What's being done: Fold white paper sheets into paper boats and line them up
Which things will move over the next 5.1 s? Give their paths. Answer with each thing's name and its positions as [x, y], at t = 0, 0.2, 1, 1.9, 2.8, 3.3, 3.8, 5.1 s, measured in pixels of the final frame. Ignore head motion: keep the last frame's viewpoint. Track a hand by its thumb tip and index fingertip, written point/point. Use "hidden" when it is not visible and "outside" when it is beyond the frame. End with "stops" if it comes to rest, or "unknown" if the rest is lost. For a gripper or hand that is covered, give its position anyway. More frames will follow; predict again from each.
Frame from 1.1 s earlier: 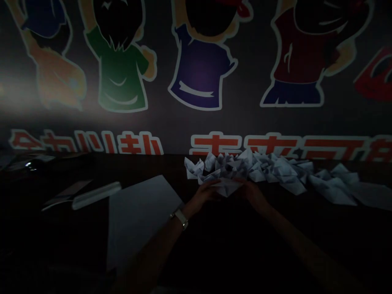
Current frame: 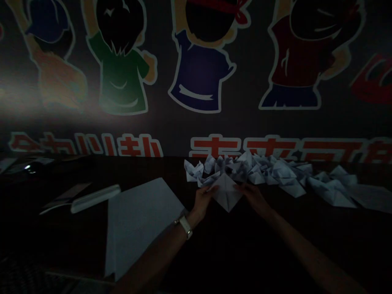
folded white paper boat: [226, 192] [224, 192] [223, 193] [224, 191] [232, 195] [231, 194] [231, 195] [236, 193]
left hand: [217, 187]/[216, 194] [215, 186]/[210, 193] [214, 187]/[209, 193] [216, 187]/[214, 192] [225, 194]/[225, 195] [226, 194]/[226, 196] [224, 195]/[225, 196] [220, 197]/[232, 188]
right hand: [236, 186]/[238, 192] [234, 187]/[239, 193] [234, 187]/[240, 194] [230, 192]/[226, 190] [229, 193]/[230, 191] [239, 184]/[238, 188] [230, 193]/[229, 191] unknown

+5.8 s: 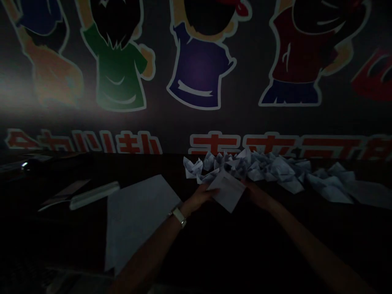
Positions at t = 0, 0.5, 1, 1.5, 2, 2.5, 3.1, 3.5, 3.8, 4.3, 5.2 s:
folded white paper boat: [227, 189] [229, 189] [227, 189] [222, 188] [226, 190] [229, 196] [233, 207] [228, 219] [228, 219] [228, 201] [226, 208]
left hand: [219, 190]/[220, 193] [216, 191]/[222, 193] [212, 184]/[217, 181] [219, 186]/[220, 191] [224, 193]/[224, 198] [224, 190]/[225, 200] [228, 194]/[227, 204] [231, 204]/[223, 214] [231, 203]/[223, 213] [224, 190]/[223, 200] [228, 194]/[226, 193]
right hand: [240, 180]/[233, 185] [240, 189]/[238, 192] [242, 185]/[237, 186] [234, 185]/[228, 185] [226, 190]/[222, 189] [227, 188]/[222, 189] [229, 186]/[230, 180] [233, 205]/[232, 204] unknown

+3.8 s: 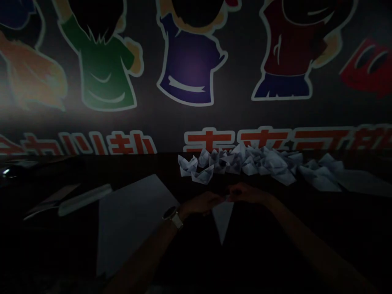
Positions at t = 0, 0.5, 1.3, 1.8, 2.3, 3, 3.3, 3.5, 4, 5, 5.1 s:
folded white paper boat: [222, 216] [222, 197] [220, 204] [219, 211] [218, 208] [208, 189] [207, 188] [210, 186] [217, 199] [220, 194] [221, 194]
left hand: [225, 200]/[218, 210] [218, 186]/[218, 197] [222, 190]/[221, 189] [215, 182]/[214, 191] [213, 180]/[215, 190] [201, 174]/[201, 182] [199, 173]/[200, 180] [203, 176]/[203, 179] [219, 192]/[220, 183] [218, 198]/[219, 179] [217, 198]/[219, 179]

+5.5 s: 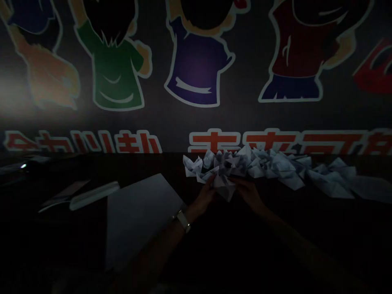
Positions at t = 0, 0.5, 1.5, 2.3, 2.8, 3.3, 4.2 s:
folded white paper boat: [224, 186] [226, 184] [224, 189] [222, 189] [219, 181] [221, 179] [221, 186]
left hand: [219, 188]/[216, 174] [220, 188]/[220, 172] [216, 194]/[221, 176] [214, 191]/[216, 175] [222, 186]/[222, 182] [223, 185]/[222, 183] [216, 178]/[218, 178]
right hand: [235, 185]/[228, 179] [237, 182]/[231, 177] [234, 196]/[224, 180] [230, 188]/[225, 179] [227, 189]/[226, 184] [230, 187]/[228, 187] [230, 184]/[220, 184]

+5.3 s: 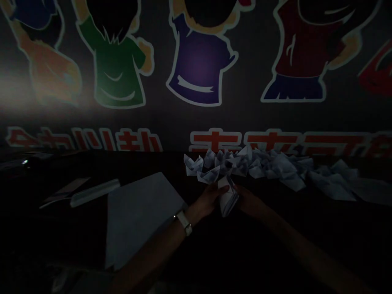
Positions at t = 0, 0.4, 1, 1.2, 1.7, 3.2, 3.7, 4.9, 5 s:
folded white paper boat: [227, 197] [229, 204] [229, 202] [229, 200] [222, 187] [223, 185] [224, 192] [228, 198] [230, 200]
right hand: [233, 186]/[224, 188] [232, 194]/[229, 198] [234, 200]/[230, 199] [233, 197]/[231, 199] [235, 187]/[228, 186] [226, 191]/[226, 196] [227, 190]/[225, 182] [238, 200]/[232, 192] [237, 198]/[235, 194]

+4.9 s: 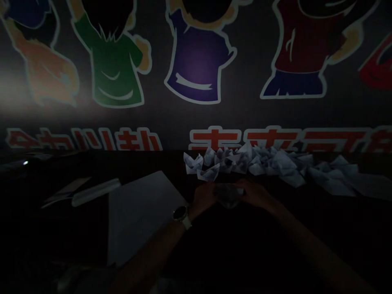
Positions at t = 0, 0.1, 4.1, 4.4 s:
folded white paper boat: [228, 195] [230, 197] [224, 176] [221, 175]
left hand: [217, 193]/[218, 189] [221, 194]/[220, 193] [214, 177]/[214, 172] unknown
right hand: [237, 197]/[232, 190] [236, 195]/[235, 192] [235, 172]/[235, 167] [228, 176]/[227, 168]

